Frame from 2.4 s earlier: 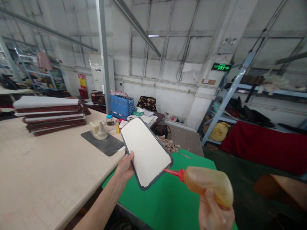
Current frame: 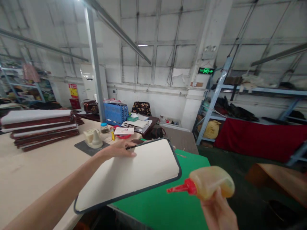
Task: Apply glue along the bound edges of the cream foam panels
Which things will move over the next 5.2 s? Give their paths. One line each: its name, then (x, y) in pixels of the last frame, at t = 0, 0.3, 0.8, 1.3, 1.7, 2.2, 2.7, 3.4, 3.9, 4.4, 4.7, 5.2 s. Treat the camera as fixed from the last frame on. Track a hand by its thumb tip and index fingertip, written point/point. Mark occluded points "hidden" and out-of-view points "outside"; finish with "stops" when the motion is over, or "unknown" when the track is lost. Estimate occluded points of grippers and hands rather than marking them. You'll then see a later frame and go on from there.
glue squeeze bottle with red nozzle: (210, 183) (221, 157) (224, 162) (227, 167) (227, 170) (225, 170) (225, 172) (219, 169) (215, 169) (212, 168) (213, 170) (217, 174)
cream foam panel with dark binding: (132, 174) (127, 185) (131, 189) (131, 186) (131, 182) (129, 183) (128, 180) (139, 177) (144, 177) (148, 176) (150, 178) (155, 178)
left hand: (135, 155)/(137, 148) (130, 166)/(137, 158) (133, 168)/(136, 165) (132, 165)/(133, 163) (131, 164)/(134, 163) (132, 162)/(141, 162) (131, 161)/(140, 159) (137, 164)/(144, 160) (141, 165)/(146, 162) (145, 163)/(149, 161) (148, 162)/(150, 161) (154, 157)/(154, 158)
right hand: (213, 185)/(210, 177) (225, 160)/(225, 152) (228, 165)/(225, 155) (229, 171)/(231, 159) (230, 174)/(231, 162) (229, 175)/(230, 163) (227, 174)/(230, 165) (220, 172)/(226, 169) (215, 170)/(221, 168) (214, 171)/(217, 167) (215, 172)/(218, 168) (219, 176)/(220, 172)

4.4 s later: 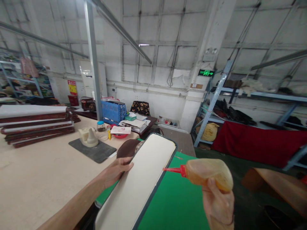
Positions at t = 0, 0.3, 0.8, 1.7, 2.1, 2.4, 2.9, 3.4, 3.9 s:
glue squeeze bottle with red nozzle: (208, 173) (208, 175) (213, 180) (221, 197) (223, 203) (209, 157) (186, 169) (166, 143) (154, 146)
cream foam panel with dark binding: (140, 179) (142, 181) (147, 182) (157, 171) (156, 164) (158, 187) (144, 187) (126, 186) (106, 183)
left hand: (137, 165)/(142, 163) (140, 164)/(144, 163) (147, 159)/(147, 159) (155, 153)/(152, 152) (154, 150)/(148, 151) (155, 165)/(152, 165) (138, 171)/(141, 161) (120, 172)/(127, 159) (101, 171)/(109, 160)
right hand: (210, 176)/(213, 172) (210, 177)/(213, 173) (214, 182)/(215, 177) (224, 201)/(222, 190) (227, 205)/(223, 192) (212, 159)/(215, 154) (187, 172)/(189, 164) (168, 143)/(173, 139) (152, 149)/(161, 143)

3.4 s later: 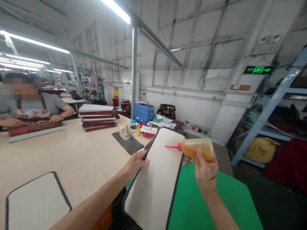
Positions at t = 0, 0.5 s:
glue squeeze bottle with red nozzle: (197, 149) (183, 148)
cream foam panel with dark binding: (155, 178) (141, 169)
left hand: (152, 164)/(157, 155) (138, 158)/(143, 152)
right hand: (200, 148)/(205, 145) (183, 151)/(192, 148)

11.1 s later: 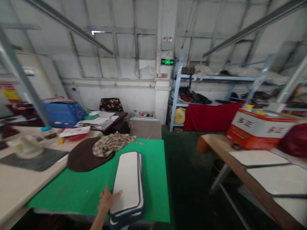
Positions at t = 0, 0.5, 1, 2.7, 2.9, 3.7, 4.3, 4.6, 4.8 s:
glue squeeze bottle with red nozzle: hidden hidden (174, 145) (139, 124) (141, 126) (150, 125) (147, 131) (147, 133) (147, 134)
stack of cream foam panels: (128, 185) (92, 155) stops
cream foam panel with dark binding: hidden hidden (123, 166) (81, 156) (81, 156) (87, 156) stops
left hand: (120, 189)/(113, 185) (122, 171)/(115, 172) (119, 151)/(119, 153) (97, 141)/(104, 143) (96, 141)/(103, 143) (97, 137)/(97, 140) (96, 137)/(94, 142) (95, 137)/(94, 141) (94, 136)/(95, 140)

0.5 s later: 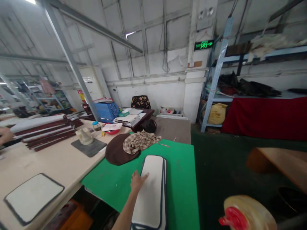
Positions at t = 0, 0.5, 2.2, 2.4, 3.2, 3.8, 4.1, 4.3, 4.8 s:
glue squeeze bottle with red nozzle: hidden (215, 170) (163, 144) (165, 146) (179, 145) (175, 152) (175, 155) (174, 156) (180, 155)
cream foam panel with dark binding: hidden (146, 174) (100, 170) (99, 169) (108, 166) (108, 166) (108, 165) (108, 163) (110, 162)
left hand: (145, 176)/(139, 174) (143, 156)/(143, 158) (115, 154)/(123, 156) (114, 154)/(122, 156) (118, 145)/(120, 148) (118, 144)/(117, 148) (117, 144)/(118, 147) (117, 143)/(118, 146) (117, 141)/(117, 143)

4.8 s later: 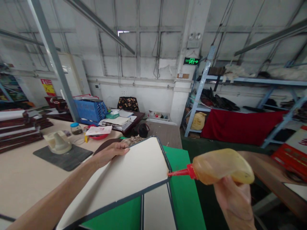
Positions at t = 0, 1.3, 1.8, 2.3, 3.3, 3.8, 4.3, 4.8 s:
glue squeeze bottle with red nozzle: (221, 167) (200, 153) (197, 158) (199, 164) (198, 172) (205, 179) (200, 177) (192, 177)
cream foam panel with dark binding: (123, 179) (134, 179) (134, 179) (137, 178) (136, 162) (139, 155) (141, 153) (140, 151)
left hand: (130, 151)/(127, 154) (131, 156)/(128, 159) (133, 153)/(130, 155) (136, 147)/(134, 148) (129, 142)/(127, 143) (124, 144)/(126, 143) (127, 146)/(128, 143) (124, 146)/(126, 143)
right hand: (225, 172)/(227, 162) (202, 155)/(203, 152) (199, 161)/(200, 156) (202, 167)/(203, 161) (201, 176)/(202, 171) (204, 181)/(210, 179) (200, 180)/(208, 176) (192, 180)/(197, 178)

